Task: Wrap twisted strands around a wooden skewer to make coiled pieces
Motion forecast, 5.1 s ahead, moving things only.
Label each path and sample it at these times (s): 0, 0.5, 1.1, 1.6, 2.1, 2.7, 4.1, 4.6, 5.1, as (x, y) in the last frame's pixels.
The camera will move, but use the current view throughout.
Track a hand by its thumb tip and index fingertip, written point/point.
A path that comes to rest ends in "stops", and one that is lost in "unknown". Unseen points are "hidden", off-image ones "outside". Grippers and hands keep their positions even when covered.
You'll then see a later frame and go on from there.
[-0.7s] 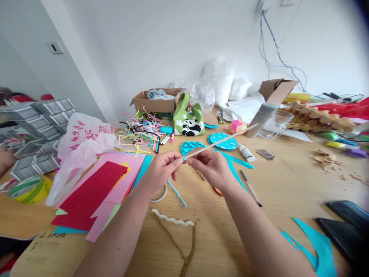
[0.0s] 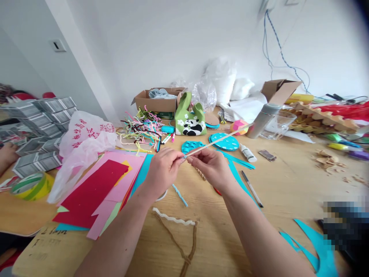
wooden skewer: (216, 142) (213, 141) (209, 141) (211, 141) (214, 139) (213, 138) (207, 138) (207, 137) (206, 140)
left hand: (182, 159)/(186, 161) (183, 160)/(188, 165) (186, 163)/(185, 167) (187, 161)/(188, 169) (184, 161)/(187, 162) (187, 162)/(188, 169) (190, 163)/(188, 170) (190, 164)/(191, 170) (186, 160)/(188, 161)
right hand: (186, 158)/(186, 158) (187, 159)/(186, 161) (186, 159)/(185, 161) (187, 161)/(186, 162) (188, 157)/(188, 160) (190, 161)/(189, 164) (190, 160)/(190, 165) (190, 161)/(191, 164) (190, 157)/(189, 161)

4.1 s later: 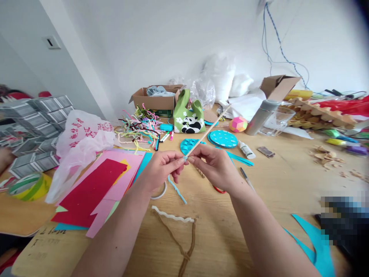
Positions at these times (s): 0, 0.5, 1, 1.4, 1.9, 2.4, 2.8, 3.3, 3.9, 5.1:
left hand: (188, 160)/(186, 167) (187, 162)/(189, 168) (184, 158)/(186, 159) (186, 157)/(188, 163) (186, 162)/(189, 168) (188, 159)/(188, 155) (189, 158)/(188, 167) (189, 164)/(191, 170) (191, 161)/(189, 158) (192, 160)/(190, 156)

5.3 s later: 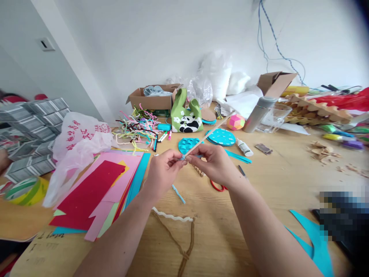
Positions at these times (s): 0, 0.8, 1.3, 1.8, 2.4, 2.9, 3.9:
wooden skewer: (205, 138) (199, 139) (200, 140) (203, 140) (207, 137) (210, 136) (214, 135)
light blue twisted strand: (183, 158) (186, 162) (185, 167) (186, 158) (195, 152) (195, 154) (198, 151)
left hand: (188, 161)/(186, 159) (189, 163)/(190, 170) (191, 160)/(189, 159) (190, 159)/(191, 163) (201, 149)/(199, 159) (198, 152)/(199, 160) (201, 152)/(201, 160)
right hand: (187, 158)/(187, 161) (190, 159)/(192, 165) (191, 157)/(193, 162) (192, 156)/(191, 165) (200, 149)/(201, 155) (200, 150)/(201, 157) (202, 151)/(203, 157)

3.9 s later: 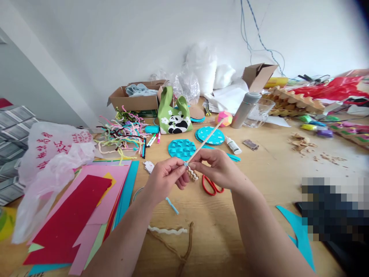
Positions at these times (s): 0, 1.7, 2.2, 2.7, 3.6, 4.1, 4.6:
wooden skewer: (202, 146) (190, 136) (189, 136) (187, 137) (188, 145) (191, 144) (189, 148)
light blue twisted strand: (186, 165) (175, 160) (177, 158) (174, 157) (177, 173) (180, 160) (177, 174)
left hand: (188, 167)/(189, 174) (176, 161)/(179, 164) (177, 160)/(179, 163) (176, 158)/(178, 163) (182, 165)/(185, 169) (181, 163)/(182, 161) (185, 165)/(185, 167)

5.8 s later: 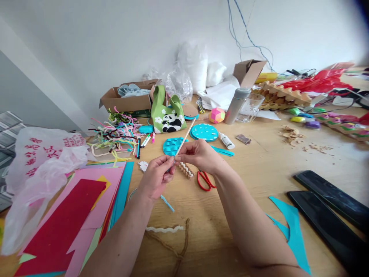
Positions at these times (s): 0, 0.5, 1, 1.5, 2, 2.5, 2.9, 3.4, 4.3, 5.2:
wooden skewer: (183, 143) (188, 145) (188, 143) (176, 140) (175, 144) (176, 142) (173, 142) (177, 143) stops
light blue twisted strand: (173, 160) (176, 167) (174, 166) (169, 163) (168, 164) (170, 157) (166, 161) (167, 165) hidden (166, 168)
left hand: (178, 159)/(177, 164) (178, 167)/(180, 173) (177, 165)/(178, 173) (172, 157)/(174, 164) (174, 155)/(174, 161) (173, 154)/(172, 161) (172, 155)/(170, 156) (174, 156)/(170, 159) (171, 155)/(170, 160) (174, 157)/(169, 160)
right hand: (173, 160)/(179, 162) (178, 167)/(181, 167) (177, 165)/(179, 165) (173, 153)/(175, 158) (169, 155)/(173, 158) (172, 153)/(175, 158) (169, 152)/(172, 155) (170, 153)/(174, 159) (174, 150)/(175, 157) (175, 152)/(170, 155)

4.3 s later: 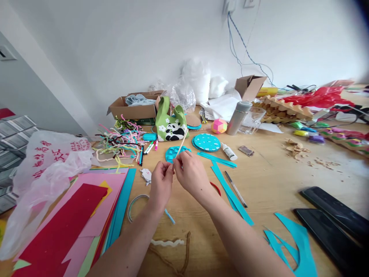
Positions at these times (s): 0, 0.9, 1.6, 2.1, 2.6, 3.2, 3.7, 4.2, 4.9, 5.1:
light blue twisted strand: hidden (169, 176) (167, 177) (168, 177) (170, 163) (172, 164) (169, 176) (174, 165) (170, 180) (172, 178)
right hand: (177, 159)/(179, 166) (178, 161)/(174, 164) (175, 161)/(173, 161) (173, 159)/(174, 162) (172, 158)/(174, 166) (170, 160)/(176, 167) (173, 158)/(177, 166) (171, 158)/(177, 167) stops

